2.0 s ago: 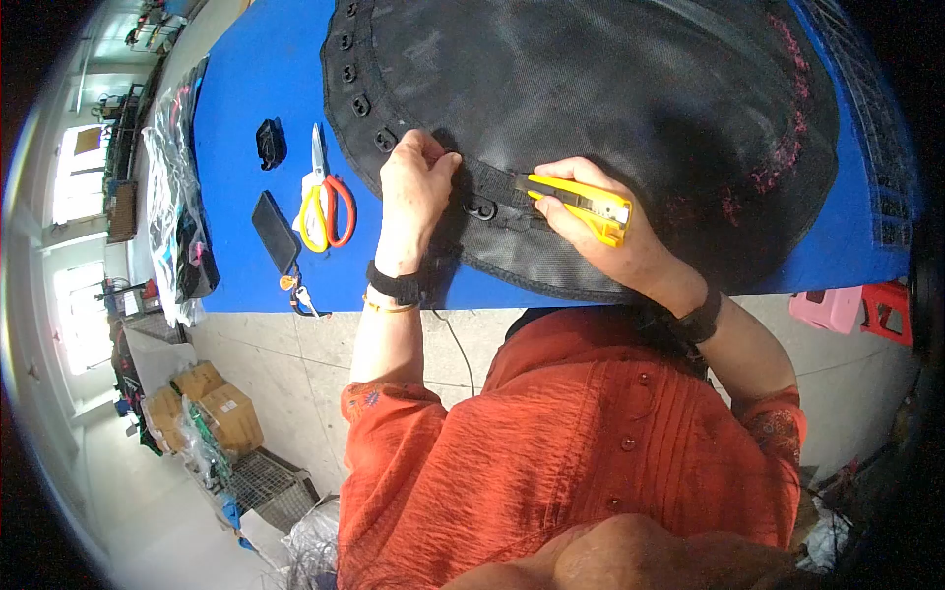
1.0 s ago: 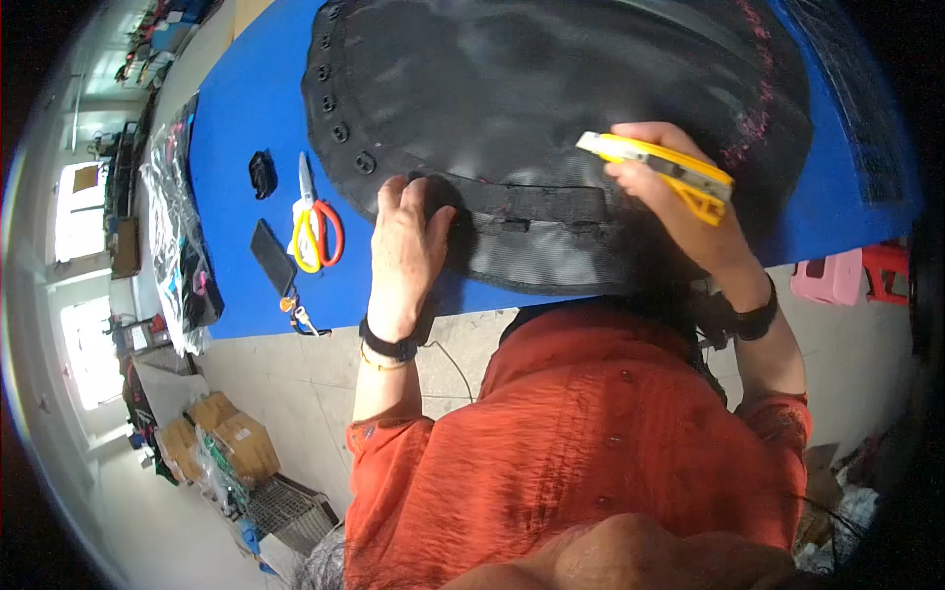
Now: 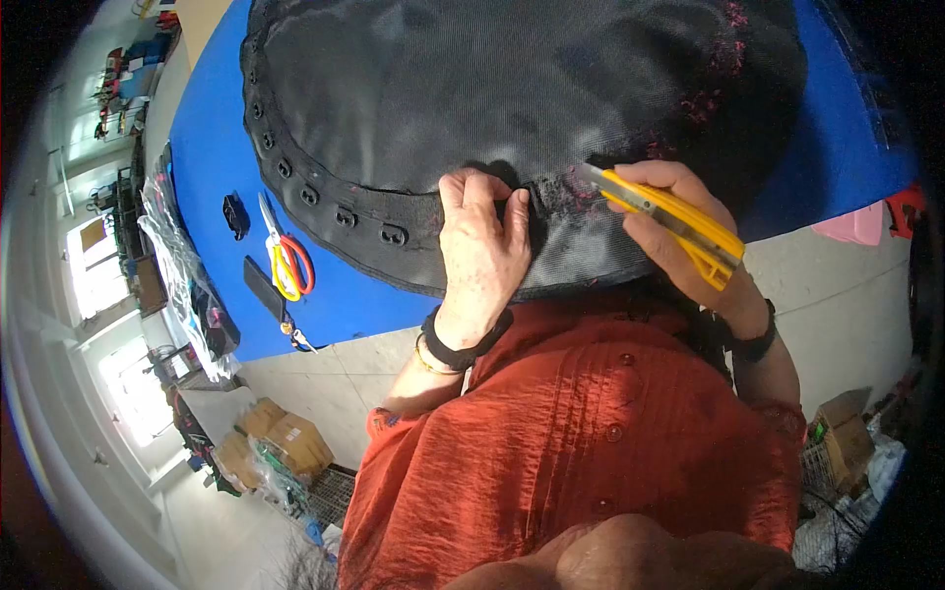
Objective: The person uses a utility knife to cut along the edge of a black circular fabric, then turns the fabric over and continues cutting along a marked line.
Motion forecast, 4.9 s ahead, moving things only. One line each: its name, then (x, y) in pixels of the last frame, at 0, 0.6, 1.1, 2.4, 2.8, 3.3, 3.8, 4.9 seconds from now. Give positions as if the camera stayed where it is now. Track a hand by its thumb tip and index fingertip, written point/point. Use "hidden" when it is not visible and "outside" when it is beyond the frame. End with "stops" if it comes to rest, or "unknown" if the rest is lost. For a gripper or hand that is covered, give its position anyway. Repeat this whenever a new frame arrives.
yellow utility knife: (672, 218) (613, 223) (614, 231) (607, 232) (618, 241) (641, 265) (616, 253) (629, 279)
black circular fabric trampoline mat: (509, 52) (487, 55) (497, 53) stops
left hand: (521, 192)/(501, 191) (519, 196)/(498, 191) (514, 197)/(498, 193) (521, 200)/(501, 193) (520, 198)/(500, 193) (527, 212)/(500, 192) stops
right hand: (630, 219)/(626, 175) (576, 224)/(566, 182) (579, 233)/(568, 194) (572, 229)/(563, 192) (582, 244)/(572, 207) (605, 266)/(597, 230) (581, 250)/(569, 210) (595, 272)/(584, 238)

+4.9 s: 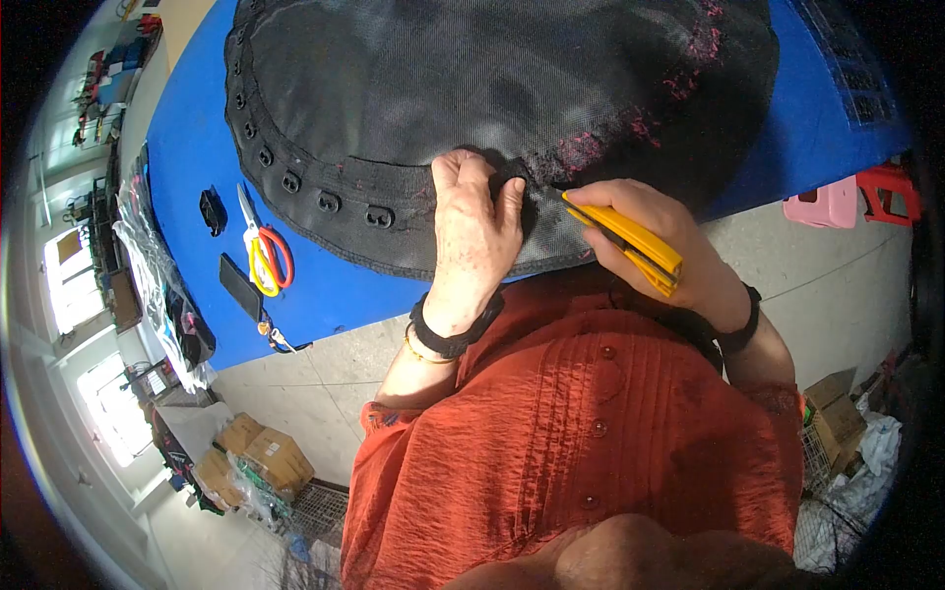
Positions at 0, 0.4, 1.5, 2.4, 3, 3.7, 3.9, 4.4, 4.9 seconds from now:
yellow utility knife: (626, 237) (625, 215) (626, 214) (615, 202) (612, 197) (617, 224) (624, 226) (606, 212) (618, 229)
right hand: (592, 234)/(580, 198) (590, 214)/(577, 177) (589, 214)/(576, 174) (580, 198)/(568, 164) (574, 196)/(564, 160) (582, 221)/(572, 186) (589, 225)/(577, 189) (576, 211)/(558, 174) (588, 225)/(569, 189)

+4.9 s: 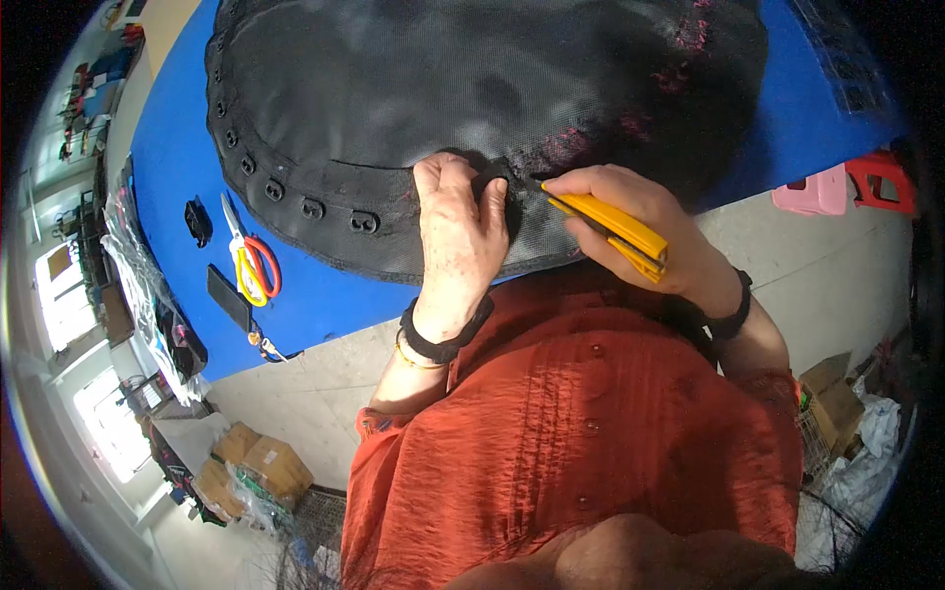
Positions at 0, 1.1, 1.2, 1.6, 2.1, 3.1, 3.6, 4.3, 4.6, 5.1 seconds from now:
yellow utility knife: (608, 227) (605, 220) (608, 223) (615, 225) (593, 206) (600, 216) (623, 226) (603, 211) (621, 218) (733, 155)
black circular fabric trampoline mat: (474, 35) (473, 34) (473, 33) (472, 35) (472, 33) (472, 34) (472, 34) (473, 34) (473, 32) (470, 11)
left hand: (498, 182)/(471, 165) (496, 182)/(471, 167) (496, 182)/(471, 167) (499, 179)/(472, 166) (495, 179)/(472, 166) (493, 179)/(470, 166) (505, 183)/(471, 171) (498, 183)/(468, 170) (488, 186)/(468, 165) (498, 215)/(484, 181)
right hand: (577, 224)/(557, 188) (572, 219)/(554, 183) (574, 223)/(556, 187) (579, 224)/(563, 188) (560, 205)/(547, 171) (563, 210)/(553, 176) (587, 223)/(576, 189) (571, 215)/(557, 181) (589, 223)/(575, 187) (717, 152)/(714, 120)

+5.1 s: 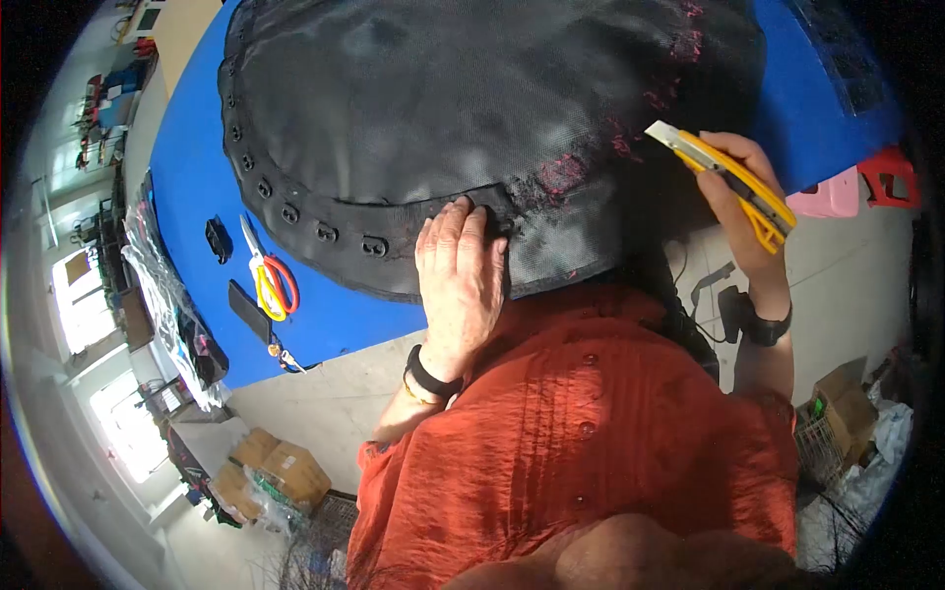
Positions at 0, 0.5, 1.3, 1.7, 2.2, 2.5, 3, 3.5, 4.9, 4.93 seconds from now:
yellow utility knife: (725, 176) (736, 149) (739, 157) (748, 162) (749, 165) (744, 161) (739, 153) stops
right hand: (708, 174)/(706, 140) (721, 142)/(716, 113) (719, 153)/(720, 125) (728, 162)/(727, 127) (730, 165)/(732, 130) (724, 160)/(725, 127) (717, 150)/(718, 123) stops

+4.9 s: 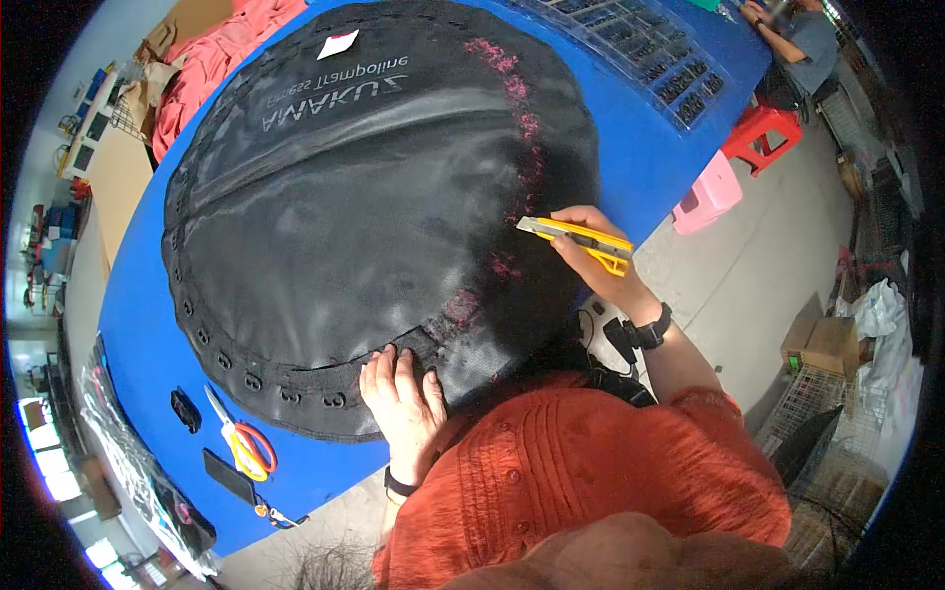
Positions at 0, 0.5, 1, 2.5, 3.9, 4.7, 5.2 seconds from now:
left hand: (429, 375)/(404, 352) (431, 373)/(407, 351) (431, 371)/(404, 347) (376, 380)/(333, 373) (345, 386)/(300, 373) (436, 378)/(408, 342) (439, 371)/(416, 333)

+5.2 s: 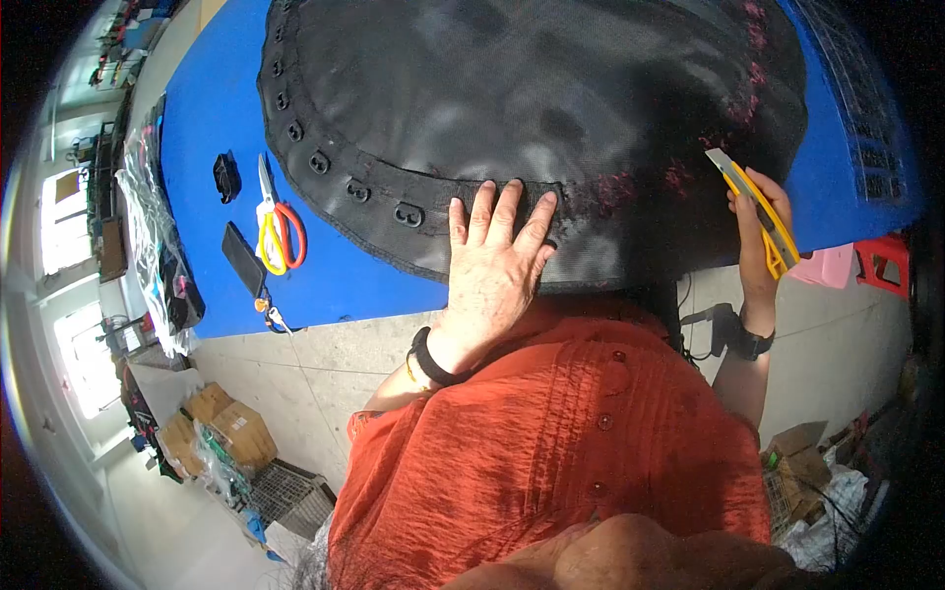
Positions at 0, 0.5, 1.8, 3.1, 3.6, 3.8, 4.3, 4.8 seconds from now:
yellow utility knife: (756, 208) (755, 209) (757, 208) (764, 201) (754, 219) (721, 239) (703, 243) (688, 240)
black circular fabric trampoline mat: (529, 63) (529, 63) (529, 63) (523, 61) (538, 73) (538, 75) (544, 83) (548, 82)
left hand: (549, 249)/(552, 195) (549, 249)/(552, 195) (530, 252)/(526, 197) (445, 234)/(424, 229) (524, 229)/(505, 209) (578, 223)/(563, 191) (594, 196)/(571, 187) (589, 194)/(570, 190)
right hand: (744, 193)/(748, 171) (744, 196)/(749, 174) (743, 195)/(747, 174) (753, 186)/(750, 168) (740, 206)/(743, 180) (705, 230)/(712, 199) (676, 241)/(684, 205) (656, 233)/(664, 202)

